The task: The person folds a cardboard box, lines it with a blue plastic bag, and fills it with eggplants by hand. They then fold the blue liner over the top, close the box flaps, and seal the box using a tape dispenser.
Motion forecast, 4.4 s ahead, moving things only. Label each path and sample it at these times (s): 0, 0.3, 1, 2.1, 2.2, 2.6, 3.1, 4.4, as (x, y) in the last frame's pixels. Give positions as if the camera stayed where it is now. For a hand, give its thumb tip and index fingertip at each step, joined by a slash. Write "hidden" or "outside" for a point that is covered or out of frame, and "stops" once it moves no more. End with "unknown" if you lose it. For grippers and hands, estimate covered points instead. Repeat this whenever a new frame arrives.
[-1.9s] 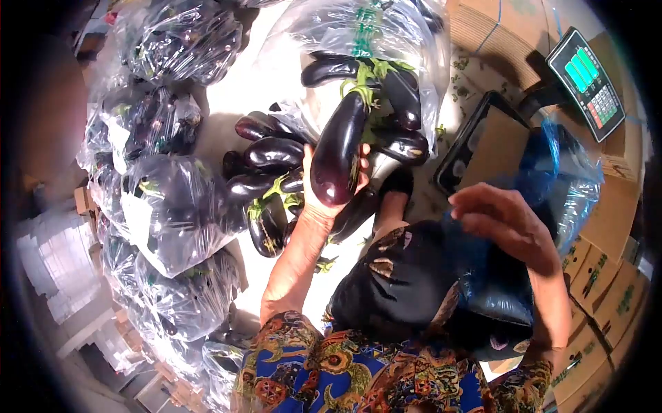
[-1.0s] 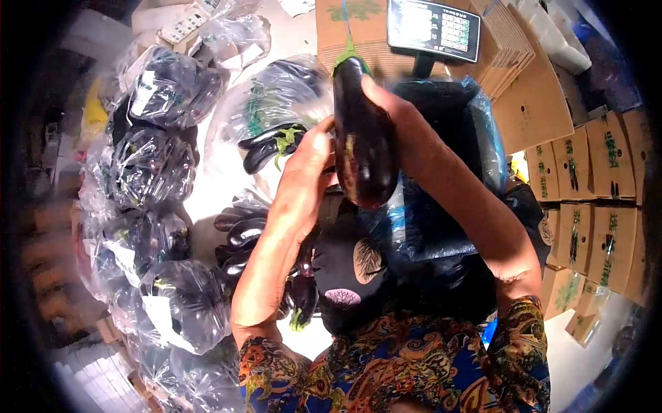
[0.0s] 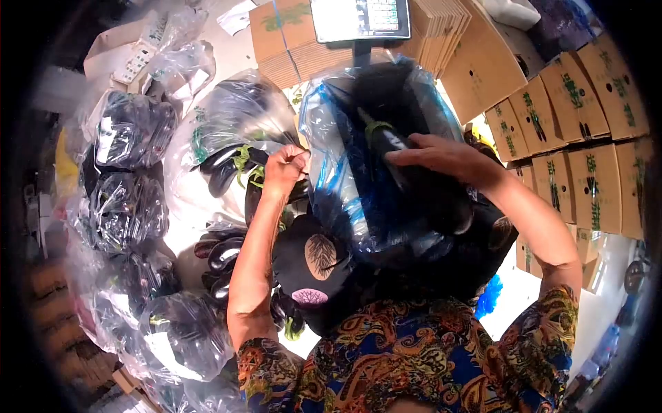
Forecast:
large purple eggplant: (409, 165) (386, 185) hidden hidden hidden hidden hidden hidden
dark purple eggplant: hidden hidden hidden (259, 146) (246, 146) (215, 194) (424, 68) (479, 82)
clear plastic bag with green print: (233, 129) (233, 129) (233, 129) (230, 152) (227, 150) (236, 127) stops
blue plastic liner bag: (381, 160) (389, 159) (399, 142) stops
flat cardboard sheet: (484, 67) (484, 67) (484, 67) (484, 67) (484, 67) (484, 67) (484, 67) (475, 51)
left hand: (308, 155)/(306, 157) (304, 161)/(305, 163) (268, 152)/(261, 162) (249, 142)/(245, 134) (245, 143)/(240, 134) (217, 216)/(215, 189) (470, 160)/(500, 136) (481, 91)/(490, 90)
right hand: (411, 168)/(394, 144) (346, 167)/(361, 141) (382, 190)/(384, 176) (405, 175)/(403, 174) (399, 177)/(400, 175) (389, 192)/(393, 183) (470, 190)/(454, 166) (481, 108)/(485, 101)

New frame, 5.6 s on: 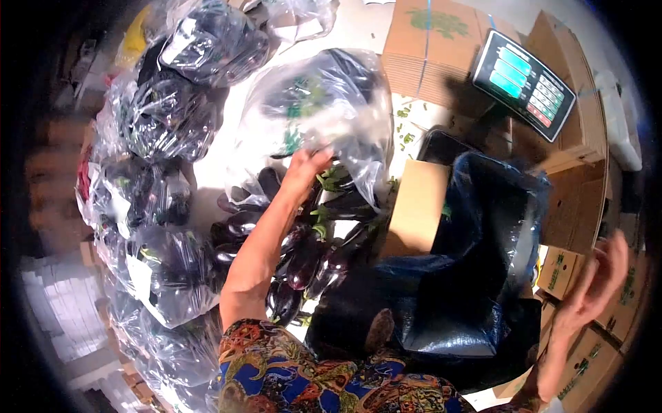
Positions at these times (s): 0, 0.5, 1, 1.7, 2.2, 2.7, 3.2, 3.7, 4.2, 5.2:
clear plastic bag with green print: (316, 119) (318, 112) (322, 168) (313, 211) (315, 211) (276, 216) (246, 219) (189, 226) (236, 189) (391, 98)
left hand: (330, 154)/(326, 141) (337, 158)/(337, 141) (302, 168)/(311, 162) (306, 285)/(314, 278) (306, 282)/(312, 274) (256, 270)/(223, 244) (267, 261)/(266, 233) (193, 242)/(208, 213) (175, 296)/(169, 234) unknown
right hand: (586, 257)/(605, 231) (350, 143)/(346, 130) (350, 258)/(340, 253) (348, 168)/(346, 138) (345, 151)/(354, 155) (248, 214)/(255, 224) (184, 320)/(189, 317) (190, 372)/(199, 373) (250, 353)/(205, 355) (319, 274)/(300, 219)

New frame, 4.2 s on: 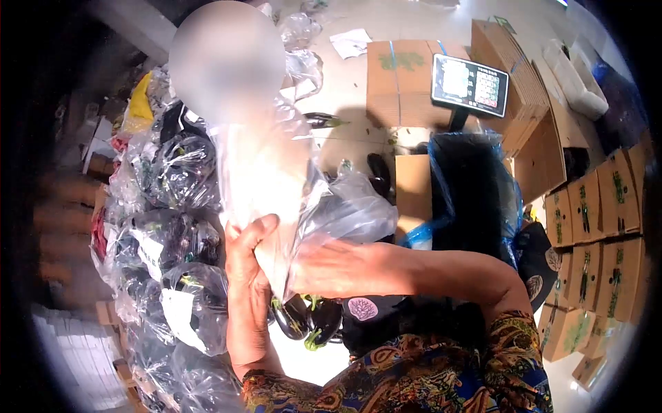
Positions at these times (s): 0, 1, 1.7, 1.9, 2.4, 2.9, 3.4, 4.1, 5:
clear plastic bag with green print: (284, 196) (342, 135) (404, 218) (405, 235) (422, 214) (139, 162) hidden hidden hidden
glossy purple eggplant: hidden hidden hidden hidden hidden hidden (377, 231) (316, 225) (462, 201)
glossy purple eggplant: hidden hidden hidden hidden hidden hidden hidden (336, 218) (368, 188)
left hand: (269, 222)/(262, 190) (257, 183)/(237, 98) (346, 213)/(358, 185) (363, 203)/(367, 184) (352, 201)/(338, 163) (153, 210)/(152, 206) (398, 230)/(391, 199) (300, 229)/(286, 221) (368, 195)/(366, 187)
right hand: (321, 281)/(287, 276) (364, 199)/(347, 171) (437, 187)/(432, 184) (416, 188)/(394, 172) (445, 190)/(441, 186) (466, 195)/(457, 180) (456, 239)/(449, 228) (462, 245)/(450, 233) (488, 197)/(484, 183)

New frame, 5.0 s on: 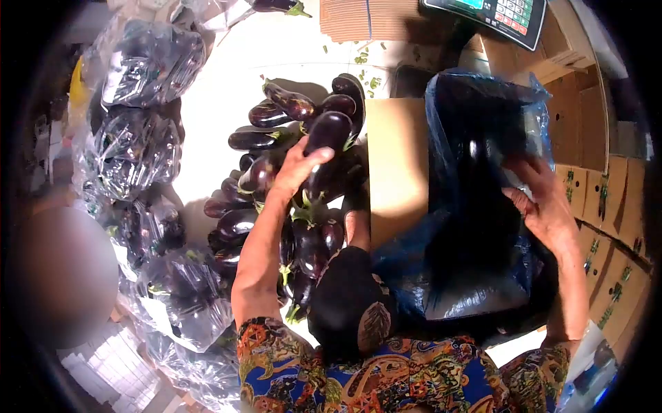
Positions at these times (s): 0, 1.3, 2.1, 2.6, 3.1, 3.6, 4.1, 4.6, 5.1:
blue plastic liner bag: (478, 201) (489, 202) (476, 197) (476, 196) (473, 199) (479, 195) (472, 193) (462, 193) (449, 189)
glossy purple eggplant: (327, 139) (491, 217) (482, 187) (480, 186) (488, 191) (477, 185) (480, 189) (487, 203) (474, 192)
left hand: (327, 154)/(325, 136) (494, 240)/(517, 234) (484, 201)/(496, 196) (489, 214)/(504, 213) (484, 193)/(498, 174) (488, 148)/(483, 131) (493, 136)/(479, 132) (498, 180)/(489, 161) (471, 137)/(471, 141)
right hand: (514, 189)/(513, 164) (554, 191)/(565, 174) (542, 194)/(549, 174) (548, 196)/(556, 179) (546, 194)/(555, 174) (552, 201)/(564, 182) (545, 208)/(556, 180) (536, 190)/(541, 166) (520, 190)/(526, 173)

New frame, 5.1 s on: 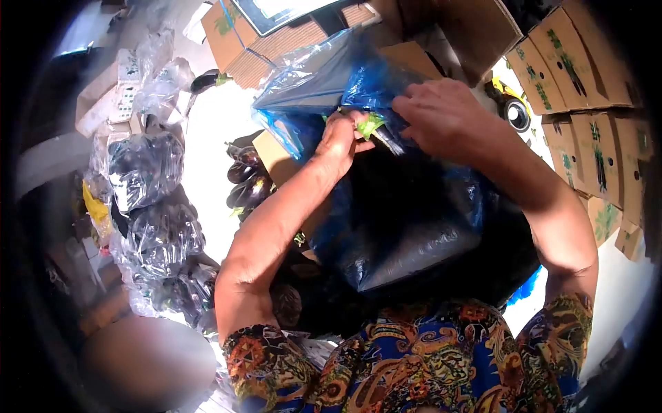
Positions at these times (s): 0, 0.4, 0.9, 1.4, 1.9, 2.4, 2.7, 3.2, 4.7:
blue plastic liner bag: (372, 165) (378, 168) (387, 165) (417, 157) (378, 168) (391, 163) stops
plump dark eggplant: hidden hidden hidden (212, 206) (232, 200) (244, 197) (250, 192) (220, 229) (331, 148)
left hand: (359, 110)/(365, 112) (377, 111)/(379, 107) (275, 132)/(279, 115) (274, 194)/(265, 172) (235, 173)/(241, 173) (258, 203)/(240, 192) (258, 201)/(244, 187) (205, 239)/(228, 217) (237, 191)/(235, 186)
right hand: (412, 130)/(402, 110) (407, 139)/(403, 120) (395, 131)/(379, 117) (394, 78)/(390, 63) (429, 47)/(430, 35) (374, 104)/(365, 94) (349, 167)/(343, 161) (369, 176)/(357, 169) (381, 136)/(362, 120)

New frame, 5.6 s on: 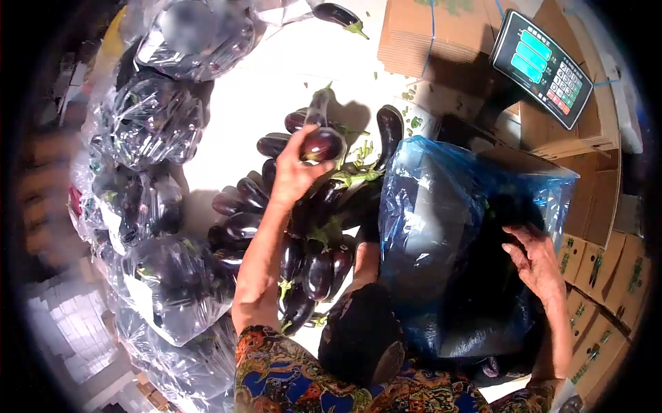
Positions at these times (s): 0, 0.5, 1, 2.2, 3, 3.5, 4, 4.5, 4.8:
long purple eggplant: (321, 134) (269, 187) (518, 265) (499, 262) hidden hidden hidden hidden hidden
dark purple eggplant: hidden hidden hidden hidden (208, 224) (224, 241) (232, 233) stops
left hand: (334, 166)/(317, 128) (214, 238)/(213, 137) (510, 218)/(512, 164) (414, 187)/(407, 177) (224, 229)/(217, 227) (251, 229)/(237, 229) (395, 156)/(394, 129) (317, 158)/(319, 144) (305, 148)/(307, 138)
right hand: (511, 246)/(510, 228) (512, 252)/(507, 233) (512, 327)/(543, 251) (498, 269)/(494, 240) (476, 289)/(470, 268) (469, 274)/(465, 247) (464, 283)/(458, 266) (463, 287)/(459, 270) (468, 281)/(464, 265)

